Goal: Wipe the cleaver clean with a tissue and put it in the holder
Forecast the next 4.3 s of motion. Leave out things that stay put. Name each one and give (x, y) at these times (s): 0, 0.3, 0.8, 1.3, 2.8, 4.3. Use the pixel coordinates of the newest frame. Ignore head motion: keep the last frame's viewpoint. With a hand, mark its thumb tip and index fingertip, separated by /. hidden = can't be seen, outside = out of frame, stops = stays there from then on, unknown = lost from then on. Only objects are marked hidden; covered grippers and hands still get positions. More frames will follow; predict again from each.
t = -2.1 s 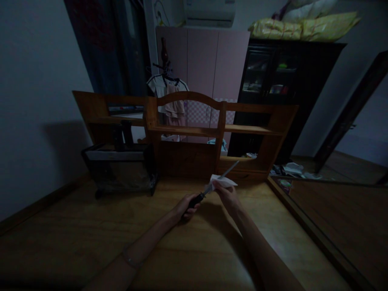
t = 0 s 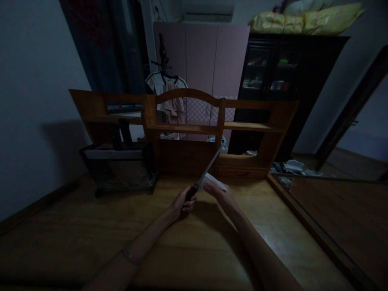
black-handled sharpening steel: (202, 179) (202, 182) (204, 178) (205, 181) hidden (214, 188)
right hand: (210, 185)/(207, 181) (212, 187)/(210, 182) (213, 187)/(210, 180) (220, 184)/(220, 179) (213, 181)/(213, 181) unknown

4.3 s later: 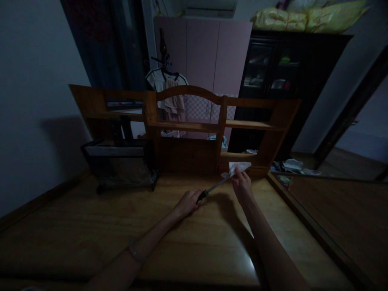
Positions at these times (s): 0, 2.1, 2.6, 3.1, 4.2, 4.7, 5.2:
white tissue: hidden (209, 179) (221, 172) (237, 169) (225, 171) (240, 169) (211, 177)
left hand: (202, 190)/(202, 202) (196, 185)/(196, 197) (201, 185)/(199, 198) (200, 186)/(200, 200) (201, 187)/(200, 201) (203, 189)/(200, 204) (196, 183)/(197, 200)

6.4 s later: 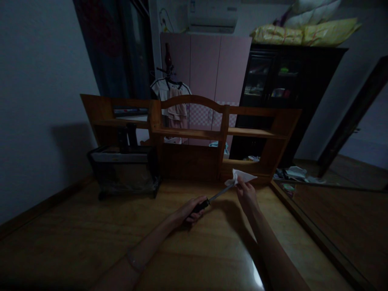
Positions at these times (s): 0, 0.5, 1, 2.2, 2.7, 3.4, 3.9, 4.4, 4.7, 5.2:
black-handled sharpening steel: (216, 196) (211, 190) (200, 180) (207, 174) (208, 178) (215, 178) (192, 179) (193, 187) (199, 191) (202, 200)
white tissue: (242, 177) (217, 182) (212, 187) (213, 190) (210, 188) (209, 188) (203, 190) (206, 192) (217, 198) (221, 200)
left hand: (204, 195)/(202, 213) (199, 191)/(200, 209) (195, 186)/(200, 195) (201, 190)/(204, 189) (201, 191)/(205, 198) (202, 195)/(206, 198) (190, 180)/(193, 177) (192, 184)/(192, 187) (196, 186)/(196, 188) (199, 195)/(206, 191)
right hand: (237, 178)/(235, 179) (219, 186)/(216, 185) (215, 189)/(211, 188) (210, 194)/(207, 189) (211, 197)/(207, 187) (211, 190)/(210, 189) (208, 196)/(204, 191) (212, 196)/(211, 197) (221, 197)/(224, 207) (225, 197)/(224, 206)

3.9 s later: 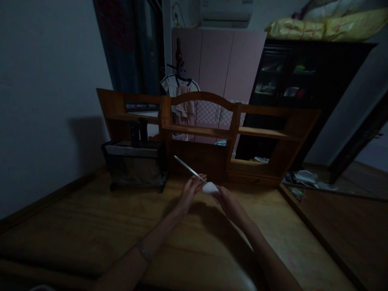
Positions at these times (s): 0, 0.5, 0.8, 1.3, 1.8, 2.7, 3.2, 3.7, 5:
black-handled sharpening steel: (199, 177) (201, 185) (207, 189) (209, 198) (205, 196) (202, 194) (200, 192) (201, 192) (204, 198)
white tissue: (210, 188) (214, 191) (224, 198) (228, 200) (230, 197) (235, 192) (241, 189) (242, 187) (221, 194)
left hand: (198, 177)/(201, 175) (200, 182)/(199, 185) (203, 184)/(203, 186) (206, 194)/(213, 189) (203, 193)/(205, 193) (200, 193)/(201, 191) (198, 190)/(199, 190) (198, 190)/(199, 189) (202, 185)/(209, 195)
right hand: (215, 195)/(211, 189) (220, 195)/(218, 196) (229, 197)/(231, 207) (232, 197)/(231, 206) (236, 196)/(230, 199) (239, 191)/(232, 192) (247, 186)/(240, 189) (243, 189)/(242, 185) (227, 198)/(220, 197)

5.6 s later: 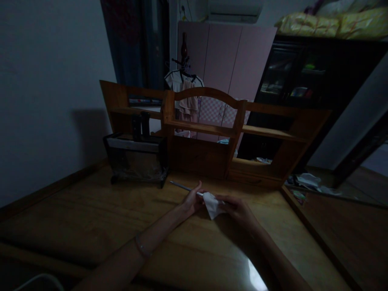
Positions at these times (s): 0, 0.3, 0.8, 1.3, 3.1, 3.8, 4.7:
white tissue: (213, 205) (212, 203) (211, 202) (239, 187) (240, 187) (239, 185) (213, 201)
left hand: (202, 182)/(207, 192) (202, 182)/(206, 193) (202, 182)/(205, 192) (200, 182)/(207, 194) (201, 182)/(206, 193) (202, 185)/(205, 193) (206, 196)/(208, 195)
right hand: (222, 204)/(217, 198) (226, 210)/(216, 200) (222, 206)/(217, 201) (246, 187)/(245, 187) (245, 189)/(245, 179) (252, 184)/(242, 183) (221, 209)/(213, 204)

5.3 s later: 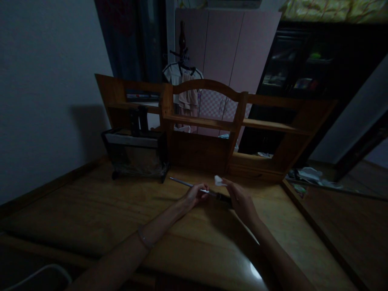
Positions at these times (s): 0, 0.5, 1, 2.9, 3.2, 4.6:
white tissue: (219, 181) (212, 195) (218, 195) (215, 200) (235, 190) (224, 190)
right hand: (230, 190)/(223, 183) (220, 202)/(217, 203) (225, 196)/(221, 198) (224, 193)/(222, 200) (245, 183)/(240, 185) (231, 191)/(228, 190)

